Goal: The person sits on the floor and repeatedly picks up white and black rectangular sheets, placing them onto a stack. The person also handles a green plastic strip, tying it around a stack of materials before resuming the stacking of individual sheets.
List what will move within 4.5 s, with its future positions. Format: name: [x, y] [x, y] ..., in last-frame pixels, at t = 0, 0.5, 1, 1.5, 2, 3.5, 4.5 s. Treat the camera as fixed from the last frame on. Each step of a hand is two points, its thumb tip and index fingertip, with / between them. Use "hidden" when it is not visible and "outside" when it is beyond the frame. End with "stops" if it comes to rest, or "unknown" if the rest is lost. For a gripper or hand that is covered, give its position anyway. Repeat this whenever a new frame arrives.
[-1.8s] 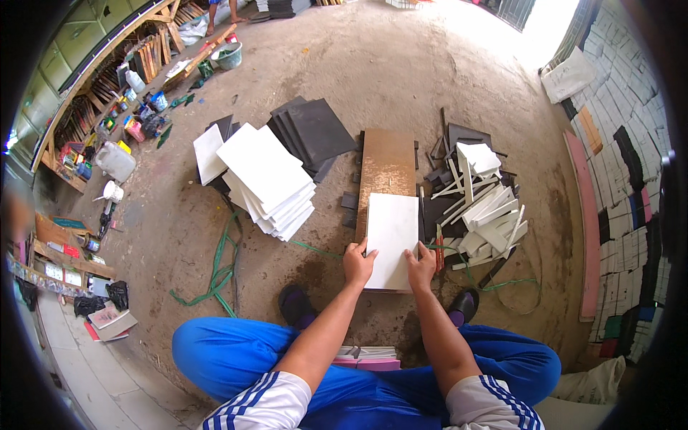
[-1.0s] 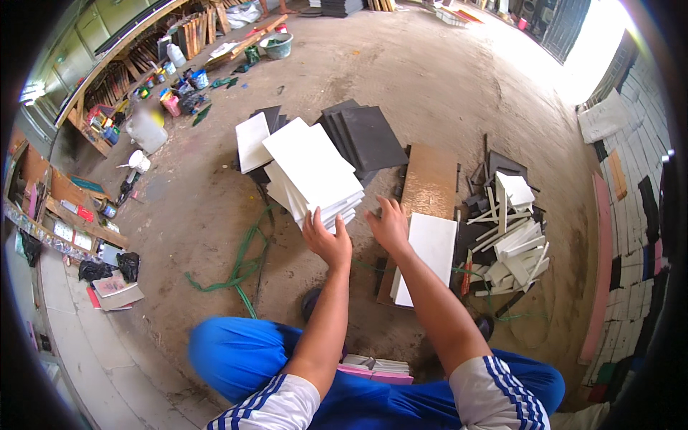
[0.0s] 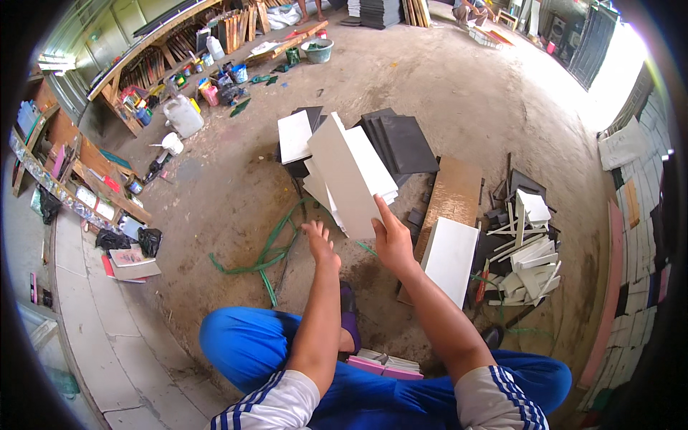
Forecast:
white rectangular sheet: [344, 177] [432, 221] [454, 265] [449, 263] [449, 261] [454, 254] [454, 254]
white rectangular sheet: [369, 163] [369, 163] [369, 163] [369, 163] [369, 163] [356, 167] [445, 224]
left hand: [308, 223]/[319, 221] [412, 229]/[402, 213] [438, 268]/[432, 254] [432, 267]/[426, 252] [427, 259]/[419, 248] [341, 218]/[334, 220] [417, 229]/[411, 216]
right hand: [373, 225]/[374, 198] [445, 236]/[464, 218] [463, 273]/[478, 266] [456, 271]/[472, 265] [455, 265]/[472, 257] [373, 188]/[380, 179] [455, 239]/[472, 222]

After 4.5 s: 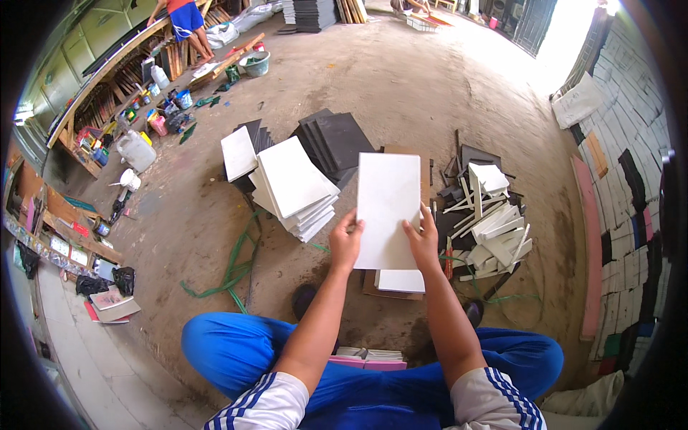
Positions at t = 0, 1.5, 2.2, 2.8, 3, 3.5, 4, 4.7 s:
white rectangular sheet: [388, 211] [403, 245] [407, 241] [407, 241] [407, 241] [407, 241] hidden hidden
white rectangular sheet: [297, 175] [297, 175] [300, 182] [269, 211] [313, 203] [410, 235] [408, 245] [408, 241]
left hand: [364, 221]/[357, 210] [360, 238]/[351, 233] [290, 222]/[284, 224] [263, 223]/[265, 218] [294, 211]/[292, 205] [394, 244]/[383, 232] [395, 254]/[382, 241] [325, 226]/[315, 222]
right hand: [405, 224]/[421, 204] [405, 238]/[419, 223] [318, 202]/[331, 190] [308, 235]/[306, 205] [343, 216]/[353, 188] [428, 240]/[437, 228] [426, 250]/[435, 239] [371, 229]/[380, 212]

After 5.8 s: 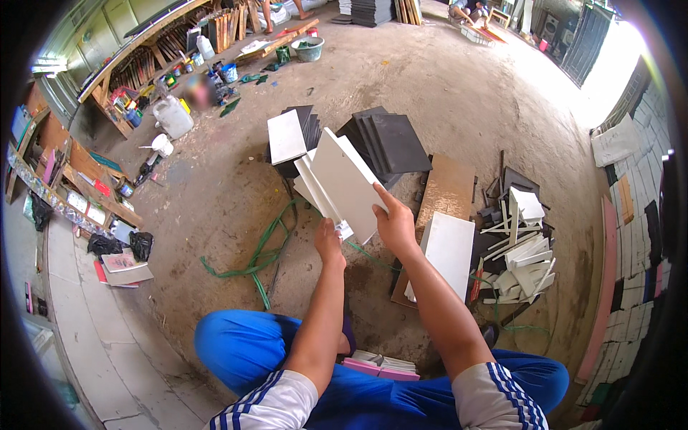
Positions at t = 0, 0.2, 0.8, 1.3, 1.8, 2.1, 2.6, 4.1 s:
white rectangular sheet: [346, 186] [354, 199] [447, 246] [445, 259] [444, 259] [447, 254] [447, 254] hidden
white rectangular sheet: hidden hidden [345, 175] [345, 175] [345, 175] [345, 175] [342, 174] [448, 258]
left hand: [328, 219]/[329, 217] [338, 215]/[331, 207] [429, 253]/[421, 237] [429, 265]/[418, 250] [425, 263]/[412, 249] [378, 230]/[363, 221] [354, 220]/[333, 214] [429, 265]/[422, 251]
right hand: [376, 208]/[376, 183] [390, 226]/[396, 204] [457, 261]/[473, 248] [455, 270]/[470, 259] [457, 268]/[473, 256] [406, 232]/[419, 217] [365, 196]/[378, 182] [459, 263]/[473, 252]

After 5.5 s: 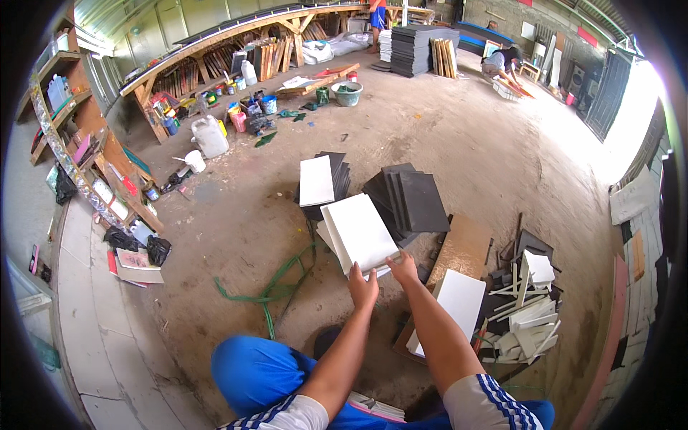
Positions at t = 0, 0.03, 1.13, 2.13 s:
white rectangular sheet: [362, 231] [359, 231] [379, 236] [455, 309]
left hand: [371, 270]/[353, 264] [371, 270]/[353, 264] [366, 257]/[354, 246] [434, 319]/[428, 300]
right hand: [385, 258]/[400, 252] [383, 258]/[397, 252] [407, 264]/[417, 253] [468, 317]/[477, 311]

